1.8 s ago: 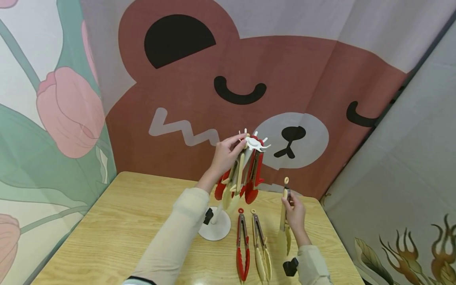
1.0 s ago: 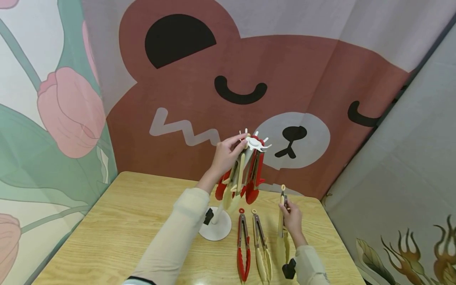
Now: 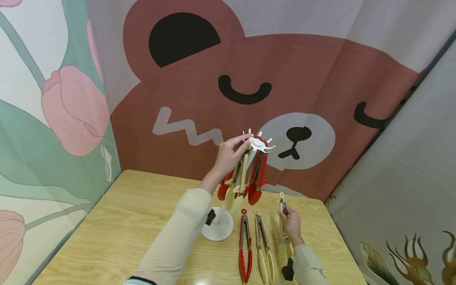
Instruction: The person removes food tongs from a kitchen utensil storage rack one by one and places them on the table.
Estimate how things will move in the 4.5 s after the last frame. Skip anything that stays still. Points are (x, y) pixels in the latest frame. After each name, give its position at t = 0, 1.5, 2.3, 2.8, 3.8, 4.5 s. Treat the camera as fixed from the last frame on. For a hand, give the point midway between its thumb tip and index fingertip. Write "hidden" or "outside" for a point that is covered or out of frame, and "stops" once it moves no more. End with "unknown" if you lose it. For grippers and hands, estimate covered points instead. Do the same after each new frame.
beige silicone-tipped tongs: (284, 228) (279, 230) (277, 237) (275, 239) (275, 242) (275, 243)
right hand: (282, 213) (277, 216) (276, 224) stops

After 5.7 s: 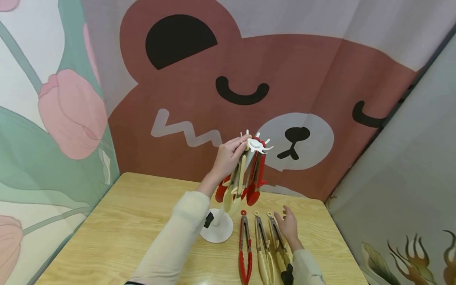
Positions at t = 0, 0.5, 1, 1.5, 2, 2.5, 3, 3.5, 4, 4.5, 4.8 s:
white rotating utensil rack: (235, 188) (235, 188) (235, 189) (234, 189) (232, 190) (227, 191) (225, 193) stops
left hand: (250, 140) (250, 140) (250, 140) (250, 141) (248, 143) (240, 143) (238, 144) (237, 143) (233, 141) stops

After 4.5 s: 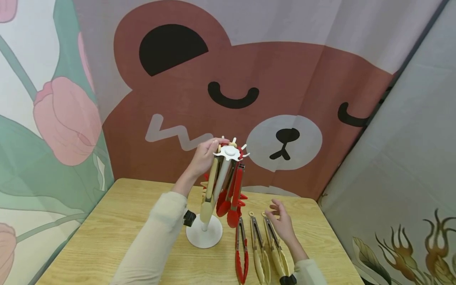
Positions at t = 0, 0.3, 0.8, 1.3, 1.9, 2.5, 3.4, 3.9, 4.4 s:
right hand: (271, 206) (271, 207) (270, 207) (268, 208) (268, 208) (265, 208) (259, 203) (254, 200) (248, 199)

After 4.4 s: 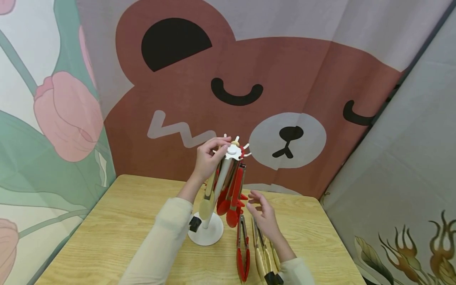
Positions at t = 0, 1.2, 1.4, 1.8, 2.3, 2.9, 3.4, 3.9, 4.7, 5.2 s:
red silicone-tipped tongs: (237, 193) (236, 192) (236, 193) (237, 193) (239, 191) (243, 188) (248, 189) (254, 190) (268, 193) (274, 195)
right hand: (251, 199) (236, 198) (236, 198) (236, 197) (237, 197) (241, 195) (245, 195) (251, 196) (266, 197) (272, 199)

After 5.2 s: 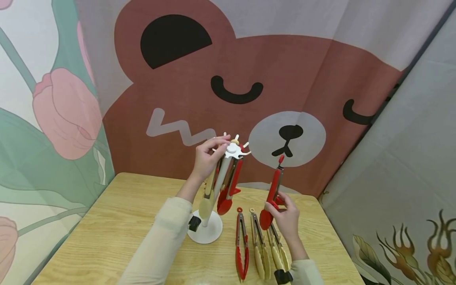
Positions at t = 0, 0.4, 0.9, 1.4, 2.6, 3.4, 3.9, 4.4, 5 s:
red silicone-tipped tongs: (274, 194) (280, 196) (284, 200) (287, 205) (291, 215) (294, 222) (293, 227) (293, 231) (291, 235)
right hand: (272, 198) (279, 200) (284, 203) (286, 207) (292, 215) (295, 222) (295, 227) (294, 230) (292, 234)

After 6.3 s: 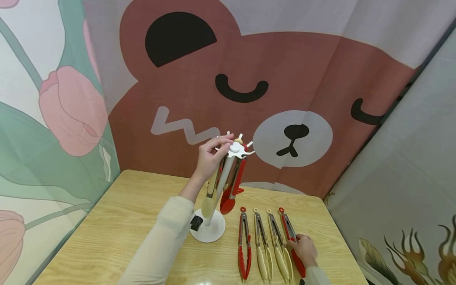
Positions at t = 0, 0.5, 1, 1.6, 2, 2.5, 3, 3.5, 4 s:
right hand: (293, 242) (294, 242) (293, 243) (294, 243) (295, 242) (295, 242) (296, 238) (297, 238) (297, 233)

